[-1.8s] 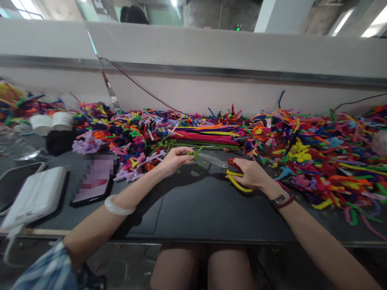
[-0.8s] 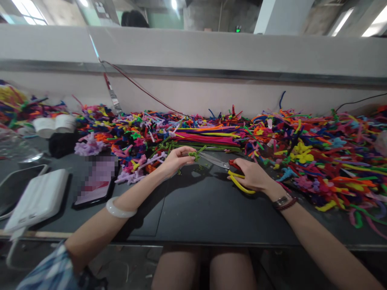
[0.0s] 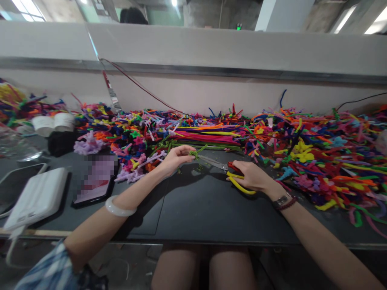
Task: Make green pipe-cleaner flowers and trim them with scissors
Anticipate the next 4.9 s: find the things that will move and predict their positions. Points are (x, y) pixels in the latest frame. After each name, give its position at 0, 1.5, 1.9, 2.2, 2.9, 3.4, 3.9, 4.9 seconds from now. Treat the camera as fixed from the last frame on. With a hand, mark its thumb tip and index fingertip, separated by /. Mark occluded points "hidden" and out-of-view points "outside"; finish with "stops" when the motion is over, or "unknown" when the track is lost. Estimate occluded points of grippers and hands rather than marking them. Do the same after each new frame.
green pipe-cleaner flower: (195, 155) (194, 162) (193, 163) (194, 164) (193, 165) stops
left hand: (195, 158)/(196, 151) (192, 156)/(192, 156) (192, 159)/(192, 160) (192, 160)/(192, 159) (193, 160)/(191, 160) (192, 160)/(190, 160) (192, 160)/(188, 161) (194, 163)/(191, 163)
right hand: (230, 177)/(230, 168) (233, 170)/(237, 158) (232, 171)/(236, 158) stops

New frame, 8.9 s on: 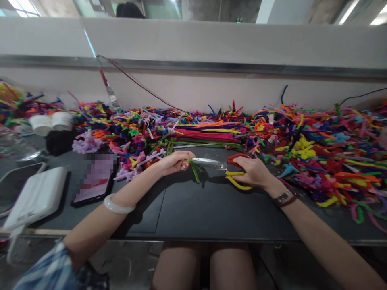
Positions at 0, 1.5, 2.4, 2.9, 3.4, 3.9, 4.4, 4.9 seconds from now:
red-and-yellow-handled scissors: (226, 167) (227, 163) (227, 163) (230, 159) (227, 166) (226, 166) (226, 165) (235, 152)
right hand: (230, 174)/(231, 161) (234, 168)/(235, 157) (234, 167)/(234, 157) (232, 168)/(235, 157) (231, 174)/(233, 160) (231, 172)/(235, 160) (232, 171)/(235, 160) (235, 162)/(240, 152)

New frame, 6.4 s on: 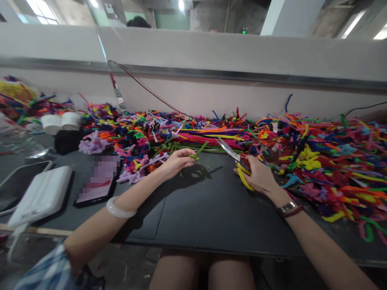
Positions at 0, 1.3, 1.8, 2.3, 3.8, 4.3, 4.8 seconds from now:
red-and-yellow-handled scissors: (238, 159) (227, 172) (228, 172) (231, 169) (230, 169) (227, 169) (232, 164)
right hand: (236, 168)/(243, 160) (231, 181)/(234, 171) (231, 181)/(234, 171) (231, 178)/(236, 166) (234, 177)/(237, 168) (233, 176)/(237, 165) (239, 170)/(242, 159)

